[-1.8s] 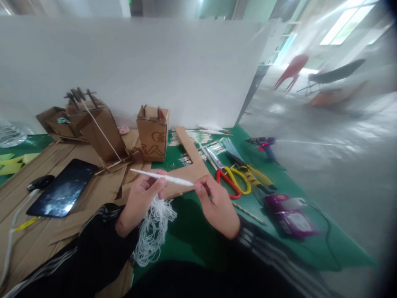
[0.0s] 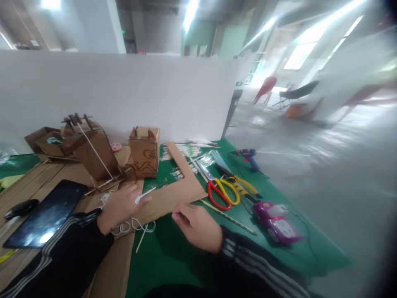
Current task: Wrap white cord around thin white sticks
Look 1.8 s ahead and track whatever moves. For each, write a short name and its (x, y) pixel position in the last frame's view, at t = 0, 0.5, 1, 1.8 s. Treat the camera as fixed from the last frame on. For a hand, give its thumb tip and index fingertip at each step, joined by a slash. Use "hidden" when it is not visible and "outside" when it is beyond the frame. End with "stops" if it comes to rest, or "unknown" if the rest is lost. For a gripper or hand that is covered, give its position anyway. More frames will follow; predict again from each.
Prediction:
cord-wrapped white stick: (139, 198) (138, 195) (137, 193) (128, 193)
bundle of white cord: (124, 222) (117, 220) (110, 206) (109, 205)
left hand: (146, 193)/(140, 197) (141, 194)/(142, 193) (136, 190)/(140, 189) (134, 135)/(137, 124)
right hand: (177, 214)/(177, 220) (172, 213)/(173, 220) (171, 213)/(173, 221) (149, 143)/(149, 129)

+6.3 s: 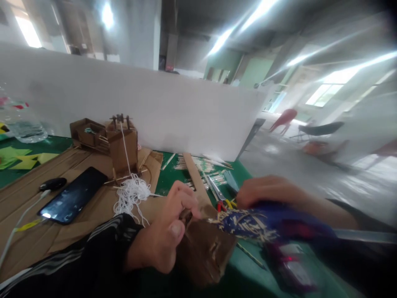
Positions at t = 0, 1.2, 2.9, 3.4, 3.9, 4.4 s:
blue hot glue gun: (273, 225) (254, 212) hidden (252, 213) (255, 213) (257, 212)
left hand: (181, 218)/(199, 218) (180, 218)/(198, 210) (180, 214)/(196, 209) (179, 215)/(199, 210) stops
right hand: (265, 215)/(247, 217) (238, 210)/(242, 207) unknown

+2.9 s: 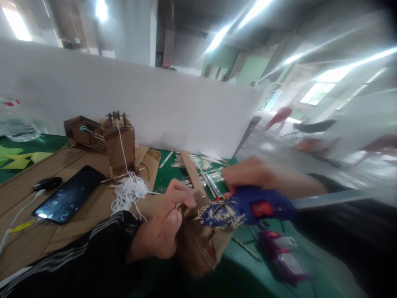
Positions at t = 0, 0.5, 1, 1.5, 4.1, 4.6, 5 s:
printed cardboard box model: (202, 238) (201, 238) (201, 239) (201, 238) (208, 233) (207, 231) (206, 229)
blue hot glue gun: hidden (249, 208) (251, 207) (255, 207) hidden (255, 176) (257, 176)
left hand: (177, 211)/(193, 206) (177, 212)/(196, 206) (177, 212)/(196, 206) (179, 212)/(198, 206) (182, 211)/(202, 209) unknown

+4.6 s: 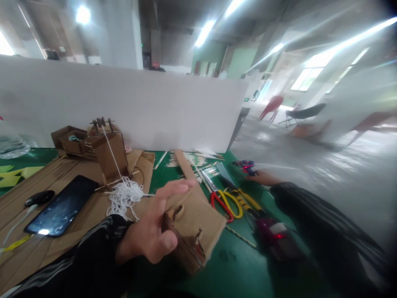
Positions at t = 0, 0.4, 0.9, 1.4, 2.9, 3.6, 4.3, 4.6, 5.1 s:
printed cardboard box model: (194, 227) (194, 226) (200, 196) (211, 187) (175, 146) (166, 161) (165, 160) (166, 160) (162, 160)

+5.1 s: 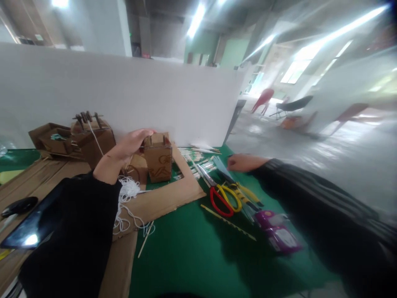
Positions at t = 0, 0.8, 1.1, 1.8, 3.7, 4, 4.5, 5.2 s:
yellow and black pliers: (242, 190) (233, 182) (182, 122) (149, 122) (162, 101) (168, 112) (170, 119) (167, 117)
right hand: (225, 159)/(224, 156) (219, 166)/(219, 162) (186, 130)/(180, 121) (165, 129)/(153, 126) (184, 90)/(187, 84) (189, 105)/(192, 101) (189, 114)/(191, 110) (185, 118)/(187, 116)

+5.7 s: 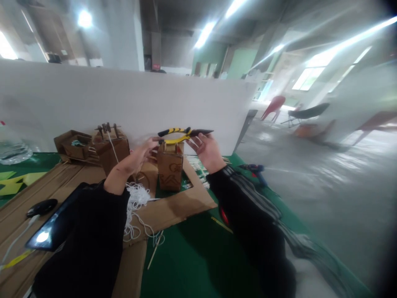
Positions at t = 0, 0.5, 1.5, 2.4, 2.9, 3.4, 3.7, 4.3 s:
printed cardboard box model: (170, 167) (172, 167) (177, 173) (195, 252) (175, 196) (162, 158) (160, 162) (159, 163)
yellow and black pliers: (184, 134) (194, 136) (248, 179) (252, 192) (255, 201) stops
left hand: (158, 144)/(165, 140) (169, 142)/(166, 141) (166, 137)/(174, 130) (196, 212)/(209, 209) unknown
right hand: (198, 134)/(203, 132) (209, 136)/(215, 135) (232, 170)/(222, 165) (218, 184)/(213, 182) (179, 231)/(174, 209) unknown

